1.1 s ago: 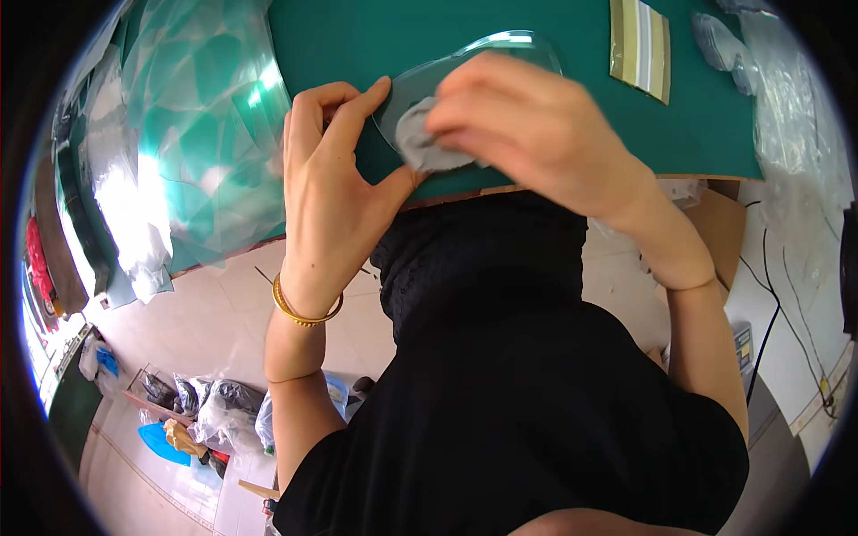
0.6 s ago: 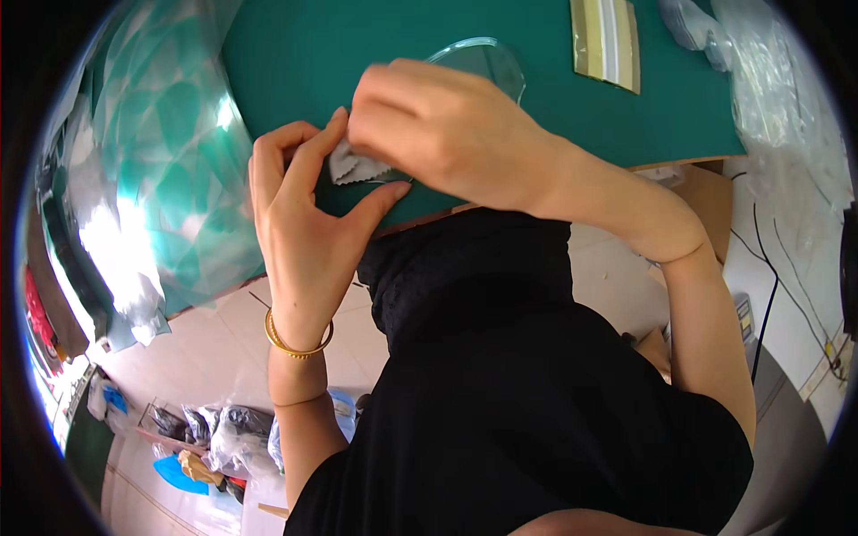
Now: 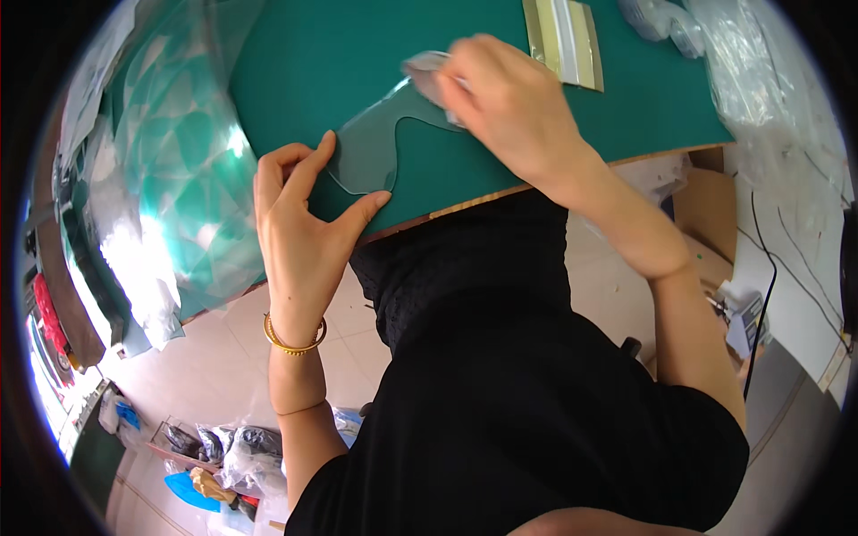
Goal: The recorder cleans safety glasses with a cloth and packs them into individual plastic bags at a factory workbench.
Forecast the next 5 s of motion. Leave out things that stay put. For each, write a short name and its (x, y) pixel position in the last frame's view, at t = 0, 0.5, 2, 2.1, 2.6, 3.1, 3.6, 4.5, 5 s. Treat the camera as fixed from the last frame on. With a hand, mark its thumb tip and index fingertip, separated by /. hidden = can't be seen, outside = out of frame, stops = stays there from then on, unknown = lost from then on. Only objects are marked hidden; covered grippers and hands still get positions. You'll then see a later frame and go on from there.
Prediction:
gray cleaning cloth: (429, 75) (660, 97) (664, 91) stops
translucent lens-shaped protective film: hidden hidden hidden hidden (418, 235) (441, 148) (411, 119) stops
left hand: (380, 199)/(336, 142) (209, 221)/(177, 207) (174, 292)/(159, 294) (171, 293)/(153, 297) (362, 282)/(327, 268) (369, 216)/(355, 198) (354, 182)/(321, 159) (353, 182)/(312, 160) (355, 180)/(319, 157)
right hand: (452, 83)/(471, 85) (679, 69)/(680, 61) (153, 87)/(183, 61) (140, 121)/(165, 72) (498, 259)/(475, 76) (527, 98)/(525, 105) (494, 95)/(506, 113) (490, 101)/(504, 116) (492, 102)/(507, 113)

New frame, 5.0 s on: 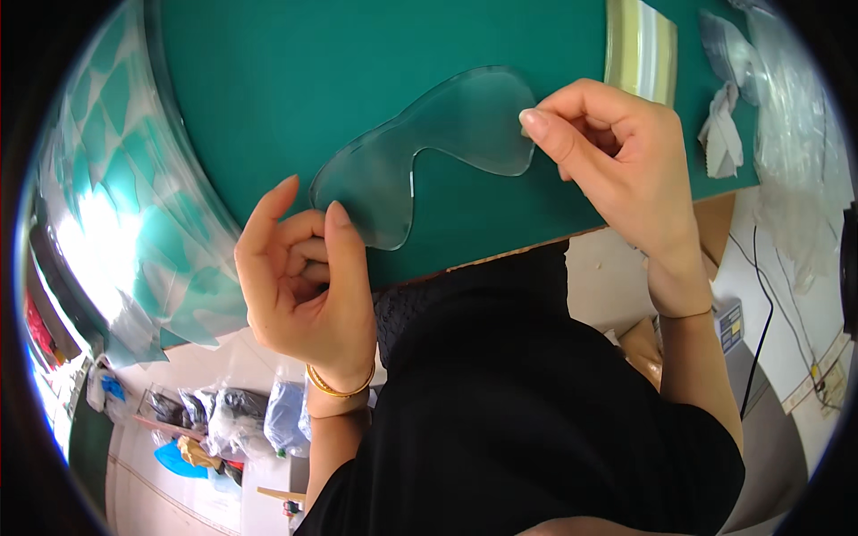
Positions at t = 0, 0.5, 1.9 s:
gold and white striped scraper card: (641, 52) (602, 94) (483, 64)
left hand: (341, 210)/(290, 182) (336, 202)/(290, 172) (326, 224)/(243, 190)
right hand: (537, 120)/(551, 133) (600, 76)/(656, 10) (492, 78)/(521, 7)

